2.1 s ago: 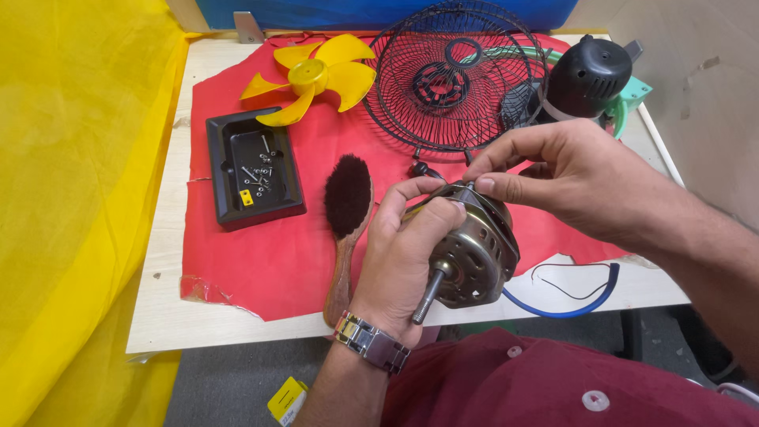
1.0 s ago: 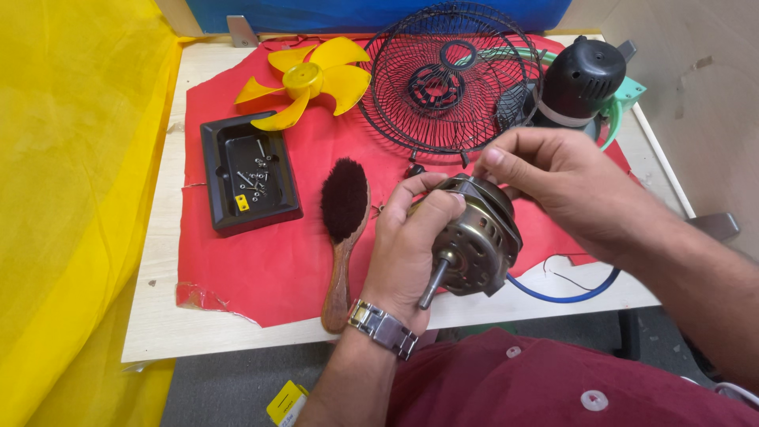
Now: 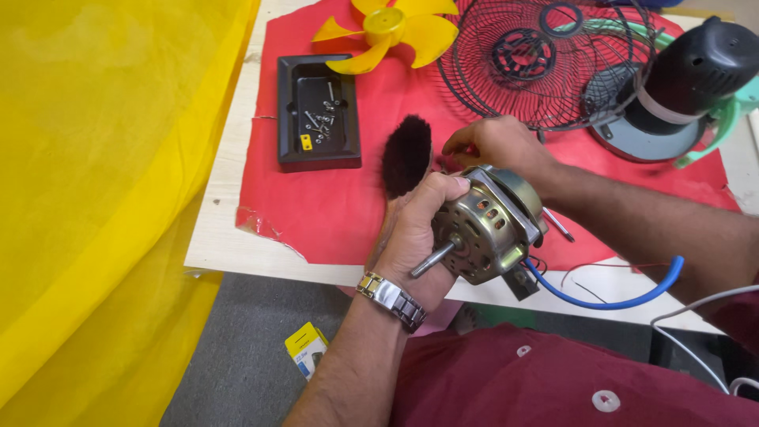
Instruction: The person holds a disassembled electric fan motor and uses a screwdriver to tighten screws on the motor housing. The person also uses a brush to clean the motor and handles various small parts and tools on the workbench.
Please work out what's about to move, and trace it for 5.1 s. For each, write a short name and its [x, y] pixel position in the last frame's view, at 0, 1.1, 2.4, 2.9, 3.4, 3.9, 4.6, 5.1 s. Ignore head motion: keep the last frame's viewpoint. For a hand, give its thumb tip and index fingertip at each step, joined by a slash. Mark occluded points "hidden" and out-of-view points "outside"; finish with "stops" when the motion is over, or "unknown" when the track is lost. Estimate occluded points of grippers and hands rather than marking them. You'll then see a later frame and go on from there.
metal fan motor with blue cable: [486, 225] [512, 198] [549, 204] [564, 209] [569, 201] [551, 189] [565, 202] [576, 223]
small metal fastener: hidden [549, 135] [580, 144] [597, 150] [603, 143] [587, 137] [600, 147] [618, 169]
left hand: [453, 182]/[469, 186] [513, 167]/[500, 131] [554, 178]/[538, 138] [565, 177]/[554, 136] [581, 173]/[559, 128] [577, 175]/[543, 122] [568, 175]/[555, 133] [575, 187]/[578, 147]
right hand: [453, 163]/[452, 151] [567, 136]/[554, 140] [592, 153]/[590, 130] [615, 158]/[597, 142] [620, 145]/[601, 142] [601, 140]/[591, 145] [613, 150]/[607, 136] [627, 182]/[615, 159]

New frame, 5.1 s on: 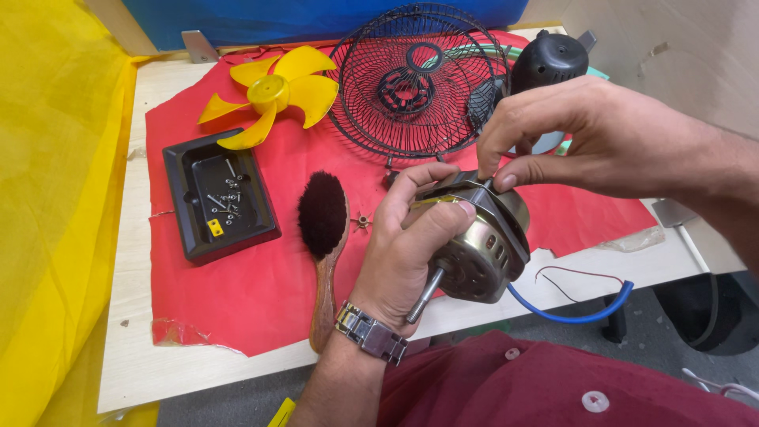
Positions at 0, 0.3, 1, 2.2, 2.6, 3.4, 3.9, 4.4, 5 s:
metal fan motor with blue cable: [473, 236] [479, 240] [473, 243] [468, 227] [463, 216] [471, 221] [474, 216] stops
small metal fastener: [489, 183] [489, 183] [485, 188] [480, 170] [477, 162] [486, 167] [485, 160] [488, 158] [493, 156]
left hand: [459, 208]/[457, 169] [452, 207]/[461, 176] [453, 208]/[461, 180] [450, 194]/[448, 162] [454, 192]/[441, 157] [459, 196]/[449, 157] [456, 192]/[450, 153] [463, 189]/[451, 150] [464, 186]/[455, 143]
right hand: [499, 192]/[485, 175] [500, 184]/[489, 168] [492, 195]/[487, 186] [499, 168]/[482, 164] [482, 162]/[487, 167] [496, 167]/[497, 145] [500, 166]/[497, 151] [503, 166]/[498, 140] [509, 159]/[492, 149]

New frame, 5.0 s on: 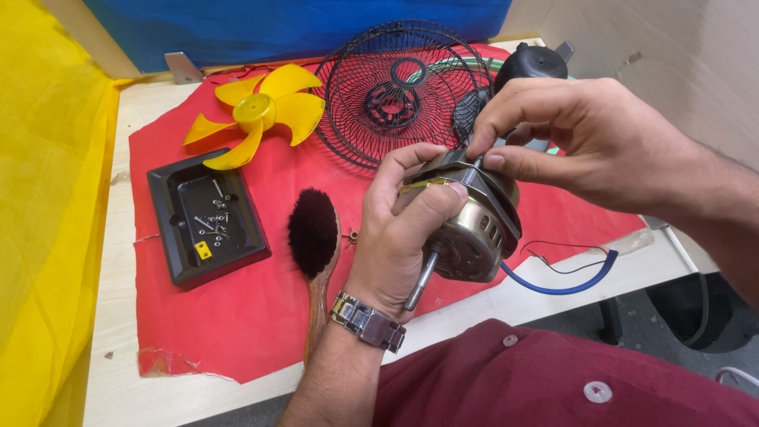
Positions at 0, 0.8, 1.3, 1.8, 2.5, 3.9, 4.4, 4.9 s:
metal fan motor with blue cable: [465, 216] [463, 214] [456, 210] [462, 211] [472, 216] [472, 220] [480, 226] [481, 226]
left hand: [452, 191]/[441, 150] [445, 188]/[441, 147] [452, 188]/[435, 145] [447, 184]/[440, 140] [462, 188]/[454, 142] [461, 190]/[455, 145] [470, 194]/[463, 151] [471, 198]/[464, 153]
right hand: [494, 163]/[477, 155] [492, 151]/[477, 137] [476, 155]/[486, 140] [478, 130]/[468, 139] [468, 124]/[458, 149] [470, 131]/[451, 153] [472, 141]/[455, 160] [476, 137]/[462, 167]

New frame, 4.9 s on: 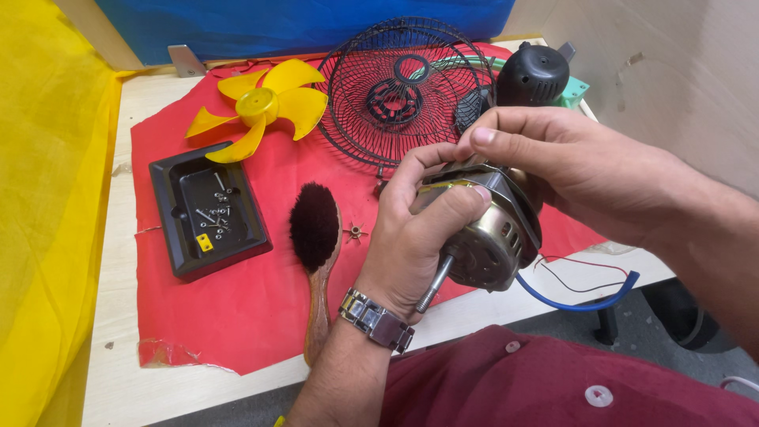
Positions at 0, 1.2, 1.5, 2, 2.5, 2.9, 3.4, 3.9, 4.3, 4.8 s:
metal fan motor with blue cable: [484, 223] [489, 228] [487, 227] [484, 230] [478, 223] [476, 226] [472, 228] stops
left hand: [475, 194]/[467, 150] [478, 196]/[473, 158] [476, 193]/[471, 155] [476, 195]/[470, 159] [469, 186]/[463, 152] [466, 187]/[460, 154] [463, 187]/[458, 158] [461, 190]/[457, 159] [458, 188]/[454, 159] [450, 186]/[450, 156]
right hand: [480, 133]/[465, 164] [479, 142]/[465, 163] [479, 146]/[465, 165] [477, 146]/[460, 164] [478, 132]/[458, 157] [467, 143]/[454, 162] [462, 142]/[450, 169] [493, 148]/[466, 165] [473, 141]/[450, 164] [485, 152]/[459, 164]

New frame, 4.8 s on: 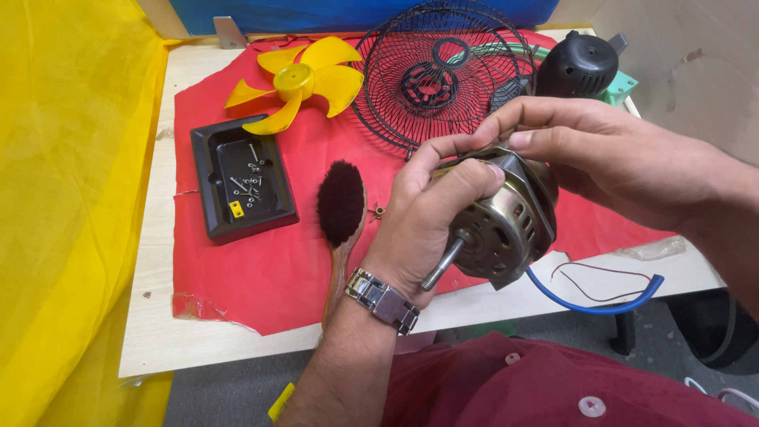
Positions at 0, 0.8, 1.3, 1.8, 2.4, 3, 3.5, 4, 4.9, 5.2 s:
metal fan motor with blue cable: [498, 216] [502, 219] [504, 236] [496, 236] [503, 242] [510, 240] [505, 229] [508, 232] [504, 242] [497, 242]
left hand: [484, 172]/[486, 142] [487, 171]/[489, 145] [487, 186]/[498, 165] [470, 187]/[488, 168] [487, 193]/[498, 172] [496, 188]/[509, 171] [487, 173]/[492, 170] [496, 180]/[503, 158] [485, 193]/[501, 174] [481, 193]/[494, 176]
right hand: [524, 140]/[495, 151] [515, 131]/[493, 150] [528, 179]/[524, 182] [525, 181]/[513, 167] [519, 159]/[512, 170] [537, 172]/[518, 173] [521, 149]/[493, 158] [518, 140]/[479, 123] [535, 187]/[529, 182] [532, 181]/[517, 177]

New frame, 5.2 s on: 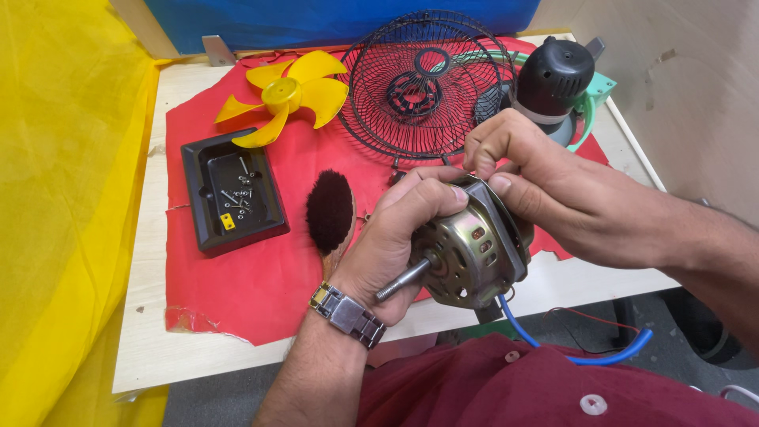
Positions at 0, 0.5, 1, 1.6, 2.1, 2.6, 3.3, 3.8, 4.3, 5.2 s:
left hand: [450, 193]/[466, 176] [450, 190]/[464, 174] [446, 188]/[465, 169] [444, 191]/[467, 174] [441, 188]/[460, 171] [447, 186]/[465, 166] [437, 191]/[470, 171] [454, 197]/[484, 181] [442, 192]/[464, 173] [458, 196]/[475, 179]
right hand: [498, 179]/[486, 176] [484, 162]/[467, 173] [478, 153]/[466, 169] [490, 186]/[484, 182] [480, 167]/[468, 177] [480, 159]/[441, 142] [495, 179]/[478, 178] [503, 196]/[491, 194] [487, 175]/[487, 185] [507, 203]/[500, 197]

